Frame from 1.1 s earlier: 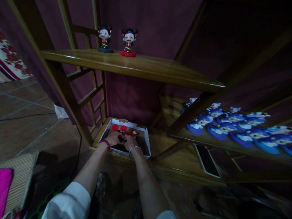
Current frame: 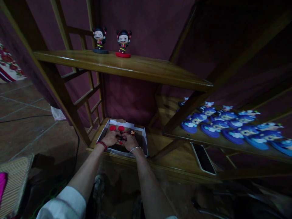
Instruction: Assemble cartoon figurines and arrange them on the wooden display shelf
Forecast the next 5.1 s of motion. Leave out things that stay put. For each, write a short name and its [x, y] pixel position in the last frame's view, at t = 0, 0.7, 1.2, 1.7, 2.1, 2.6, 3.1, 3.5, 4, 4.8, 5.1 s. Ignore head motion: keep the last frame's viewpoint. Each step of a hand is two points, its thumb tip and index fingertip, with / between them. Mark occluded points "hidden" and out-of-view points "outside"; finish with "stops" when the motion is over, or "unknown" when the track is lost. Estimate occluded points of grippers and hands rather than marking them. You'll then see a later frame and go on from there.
black-haired cartoon figurine: [120, 139] [122, 137] [125, 138] [125, 140] [126, 139] [127, 138] [127, 138] [127, 137] [128, 137] stops
left hand: [118, 138]/[123, 137] [123, 136]/[125, 134] [123, 137]/[126, 135] [124, 138]/[126, 137] [124, 138]/[127, 136] [125, 141]/[127, 138] [127, 144]/[128, 139] [125, 145]/[128, 140] [125, 144]/[129, 139] [123, 143]/[126, 142] [121, 143]/[123, 143]
right hand: [123, 142]/[120, 137] [124, 139]/[123, 135] [126, 139]/[125, 136] [126, 141]/[126, 136] [126, 140]/[126, 135] stops

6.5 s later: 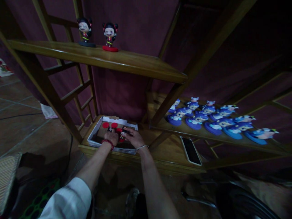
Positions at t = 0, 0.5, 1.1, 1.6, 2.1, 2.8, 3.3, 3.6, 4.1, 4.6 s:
left hand: [116, 138]/[116, 138] [116, 134]/[116, 136] [117, 135]/[117, 135] [118, 139]/[117, 138] [117, 138]/[120, 139] [115, 136]/[120, 132] [114, 136]/[119, 130] [114, 137]/[118, 129] [115, 135]/[118, 127] [115, 133]/[118, 125]
right hand: [122, 134]/[122, 129] [123, 134]/[123, 129] [123, 134]/[122, 129] [122, 134]/[122, 129] [121, 133]/[122, 129] [122, 133]/[122, 129] [121, 132]/[121, 128] [120, 132]/[120, 128] [122, 128]/[122, 127] [124, 126]/[124, 121]

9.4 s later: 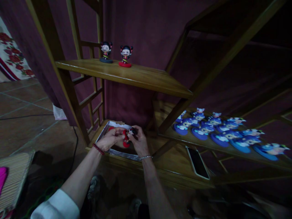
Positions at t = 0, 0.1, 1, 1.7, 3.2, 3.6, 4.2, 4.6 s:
left hand: [127, 137]/[127, 132] [127, 137]/[127, 132] [128, 137]/[127, 130] [128, 138]/[127, 130] [125, 131]/[128, 134] [125, 131]/[128, 133] [126, 132]/[127, 134] [126, 134]/[128, 131]

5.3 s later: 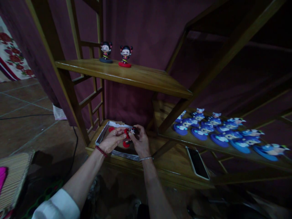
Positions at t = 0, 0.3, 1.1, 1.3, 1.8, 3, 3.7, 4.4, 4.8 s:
black-haired cartoon figurine: [133, 131] [132, 131] [132, 131] [132, 131] [132, 131] [123, 138] [118, 148] [117, 143] [119, 134]
round red figurine base: [126, 133] [126, 132] [127, 134] [127, 135] [128, 135] [118, 148] [113, 163] [112, 156] [115, 148]
left hand: [127, 136]/[128, 130] [127, 137]/[128, 129] [127, 135]/[128, 129] [127, 135]/[129, 131] [127, 137]/[128, 132] [117, 154]/[118, 143] [112, 170]/[115, 152] [114, 163]/[114, 146] [116, 158]/[116, 137]
right hand: [131, 133]/[134, 127] [130, 133]/[134, 127] [132, 134]/[134, 124] [131, 134]/[132, 126] [130, 134]/[132, 127] [119, 147]/[121, 134] [112, 158]/[116, 139] [115, 163]/[119, 137] [116, 162]/[122, 134]

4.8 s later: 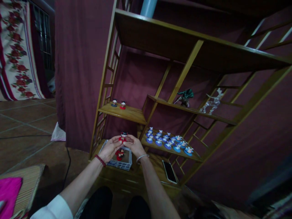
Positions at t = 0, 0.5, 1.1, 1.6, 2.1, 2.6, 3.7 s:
black-haired cartoon figurine: [124, 136] [125, 133] [127, 130] [127, 126] [130, 122] [131, 118] [134, 113]
round red figurine base: [122, 140] [124, 137] [126, 134] [127, 130] [129, 126] [130, 122] [132, 118]
left hand: [123, 142]/[122, 137] [125, 139]/[124, 135] [126, 136]/[125, 132] [128, 133]/[126, 128] [130, 128]/[127, 124] [130, 125]/[127, 121] [129, 120]/[131, 116]
right hand: [123, 143]/[124, 136] [124, 140]/[125, 134] [126, 138]/[127, 130] [126, 134]/[128, 127] [128, 129]/[129, 123] [129, 126]/[130, 120] [132, 120]/[133, 114]

